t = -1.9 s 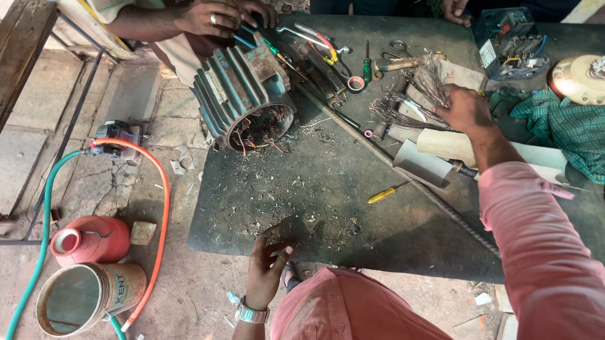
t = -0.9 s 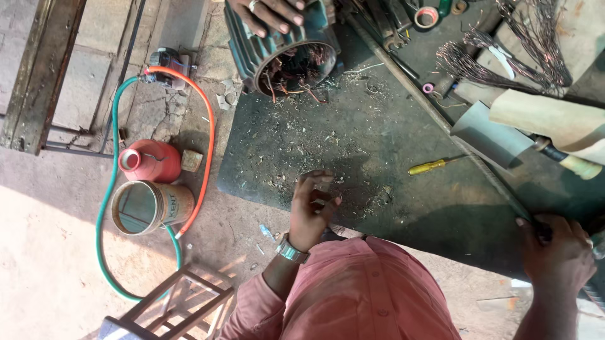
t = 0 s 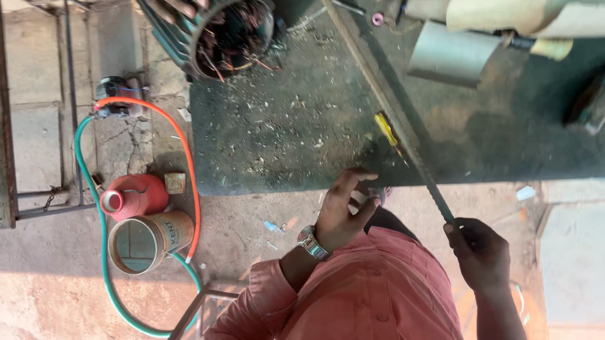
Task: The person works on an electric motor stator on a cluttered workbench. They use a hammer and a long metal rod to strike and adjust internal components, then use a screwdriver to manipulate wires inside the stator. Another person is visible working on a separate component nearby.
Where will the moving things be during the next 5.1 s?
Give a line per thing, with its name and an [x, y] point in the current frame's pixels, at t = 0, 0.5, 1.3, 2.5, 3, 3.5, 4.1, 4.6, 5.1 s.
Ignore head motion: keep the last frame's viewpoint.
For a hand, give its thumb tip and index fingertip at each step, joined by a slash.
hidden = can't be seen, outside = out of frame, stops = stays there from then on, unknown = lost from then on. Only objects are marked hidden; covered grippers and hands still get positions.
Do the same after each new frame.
long ribbed metal rod: [416, 159] [423, 199] [380, 210] [349, 186] [344, 176] [339, 171] [364, 150] [382, 128] [389, 155]
sledgehammer with metal handle: [591, 109] [591, 109] [591, 109] [591, 109] [591, 109] [591, 109] [591, 109] [591, 109] outside
left hand: [375, 201]/[372, 178] [415, 234]/[404, 181] [390, 242]/[377, 196] [314, 146]/[293, 121] [319, 164]/[297, 136] [414, 245]/[414, 230] [569, 284]/[564, 276] outside outside/[603, 268]
right hand: [450, 226]/[452, 224] [445, 300]/[455, 312] [457, 303]/[461, 293] outside/[478, 318] [462, 316]/[460, 290] [485, 284]/[481, 262] outside outside outside

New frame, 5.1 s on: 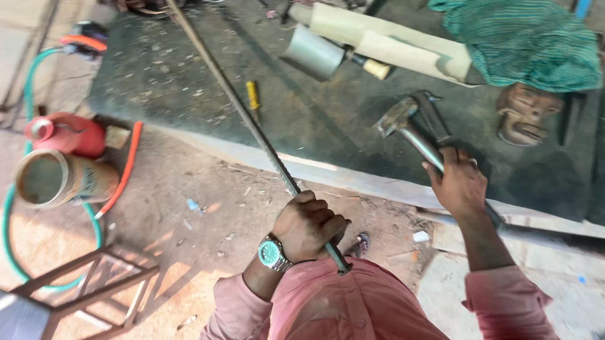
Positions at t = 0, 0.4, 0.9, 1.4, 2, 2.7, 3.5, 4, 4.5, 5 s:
long ribbed metal rod: [251, 123] [272, 112] [300, 51] [254, 121] [250, 112] [244, 109] [241, 108] [245, 105] [243, 103] [249, 103]
sledgehammer with metal handle: [425, 148] [418, 197] [440, 254] [470, 247] [504, 271] [461, 234] [521, 257] [420, 209] [489, 263] [536, 276]
left hand: [344, 227]/[334, 228] [388, 209]/[379, 201] [462, 115]/[449, 98] [378, 186]/[355, 186] [357, 178]/[355, 172] [350, 172]/[348, 168] [348, 168]/[344, 163] [343, 167]/[348, 158] [343, 167]/[347, 159] [345, 162]/[346, 150]
right hand: [424, 165]/[442, 153] [414, 223]/[415, 226] [426, 289]/[433, 291] [418, 266]/[427, 261] [431, 282]/[441, 281] [410, 249]/[414, 255] [449, 262]/[460, 266] [394, 245]/[401, 245] [427, 254]/[429, 255] [494, 313]/[514, 314]

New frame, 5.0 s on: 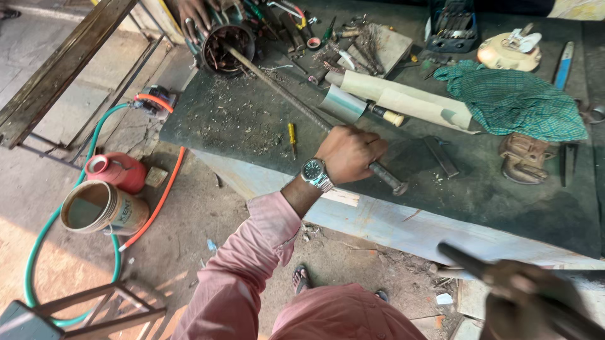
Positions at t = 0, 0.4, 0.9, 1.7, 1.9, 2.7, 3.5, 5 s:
long ribbed metal rod: [307, 111] [306, 114] [305, 111] [305, 111] [305, 109] [300, 107] [303, 105] [299, 103]
sledgehammer with metal handle: [539, 302] [429, 241] [491, 270] [450, 260] [425, 237] [464, 246] [511, 266] [508, 262]
left hand: [371, 166]/[374, 152] [369, 166]/[378, 146] [369, 165]/[379, 150] [366, 167]/[370, 153] [364, 166]/[371, 151] [361, 155]/[366, 147] [366, 153]/[366, 143] [355, 153]/[356, 144]
right hand: [498, 304]/[515, 302] [409, 262]/[414, 262] [522, 287]/[502, 292] [402, 253]/[408, 259] [406, 261]/[413, 264] [424, 251]/[435, 259] [476, 252]/[482, 261] [526, 268]/[513, 276]

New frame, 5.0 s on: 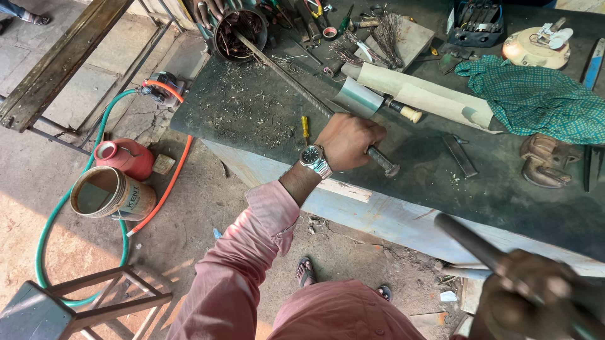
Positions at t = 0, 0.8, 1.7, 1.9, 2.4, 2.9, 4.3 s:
long ribbed metal rod: [310, 97] [307, 97] [299, 92] stops
sledgehammer with metal handle: [520, 274] [502, 278] [469, 280] [394, 214] [480, 258] [426, 231] [389, 200]
left hand: [365, 151]/[367, 143] [362, 152]/[366, 145] [362, 150]/[365, 139] [360, 149]/[362, 138] [363, 150]/[359, 140] [355, 148]/[355, 138] [349, 145]/[352, 136]
right hand: [539, 281]/[525, 288] [514, 289]/[518, 290] [423, 236]/[421, 237] [380, 234]/[389, 237] [489, 266]/[492, 267] [393, 230]/[404, 248] [381, 215]/[388, 218]

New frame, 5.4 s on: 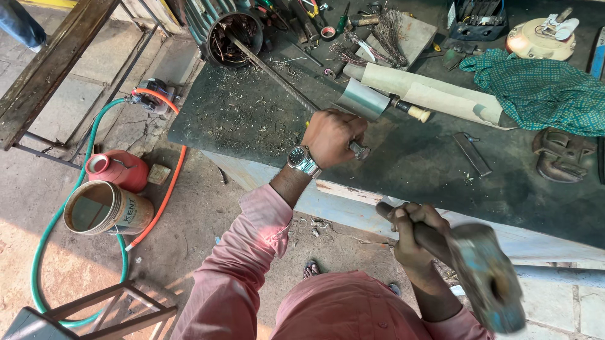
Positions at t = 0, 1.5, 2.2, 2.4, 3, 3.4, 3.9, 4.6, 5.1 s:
long ribbed metal rod: [293, 92] [290, 90] [284, 90] [285, 92] [279, 95] [277, 101] [274, 103] [281, 104] [287, 113]
sledgehammer with metal handle: [458, 260] [374, 189] [378, 202] [371, 187] [363, 193] [395, 204] [407, 187] [416, 177] [416, 177]
left hand: [358, 143]/[353, 136] [343, 144]/[341, 137] [345, 145]/[340, 137] [342, 142]/[341, 135] [332, 148]/[331, 142] [335, 170]/[334, 158] [330, 173]/[331, 164] [326, 171]/[338, 148] [284, 129]/[276, 114]
right hand: [397, 211]/[406, 218] [368, 207]/[373, 197] [362, 200]/[376, 189] [361, 201]/[369, 196] [362, 214]/[366, 213] [378, 220]/[384, 224] [399, 200]/[409, 190] [341, 169]/[336, 176] [332, 176]/[330, 178]

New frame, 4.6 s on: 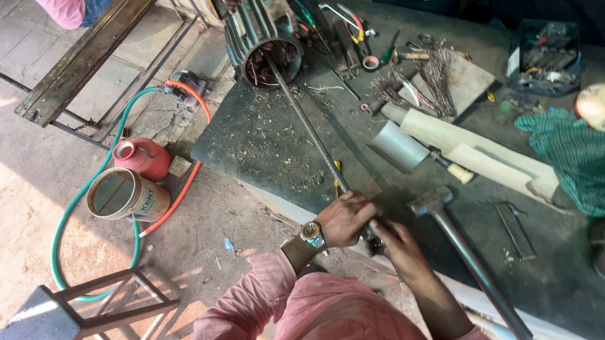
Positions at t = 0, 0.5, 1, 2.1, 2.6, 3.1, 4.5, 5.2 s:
long ribbed metal rod: [320, 146] [318, 144] [322, 143] [366, 196] [384, 213] [372, 229] [369, 168] [346, 104]
finned electric motor stator: [263, 42] [263, 42] [263, 42] [263, 42] [263, 42] [263, 42] [263, 42] [285, 59]
left hand: [359, 230]/[377, 211] [318, 169]/[311, 150] [320, 147]/[316, 135] [376, 235]/[375, 214] [385, 292]/[398, 277] outside [284, 110]/[278, 109] [287, 86]/[283, 70]
right hand: [374, 227]/[367, 232] [363, 229]/[359, 229] [363, 228]/[373, 241] outside outside outside [421, 308]/[435, 308] [341, 237]/[355, 225]

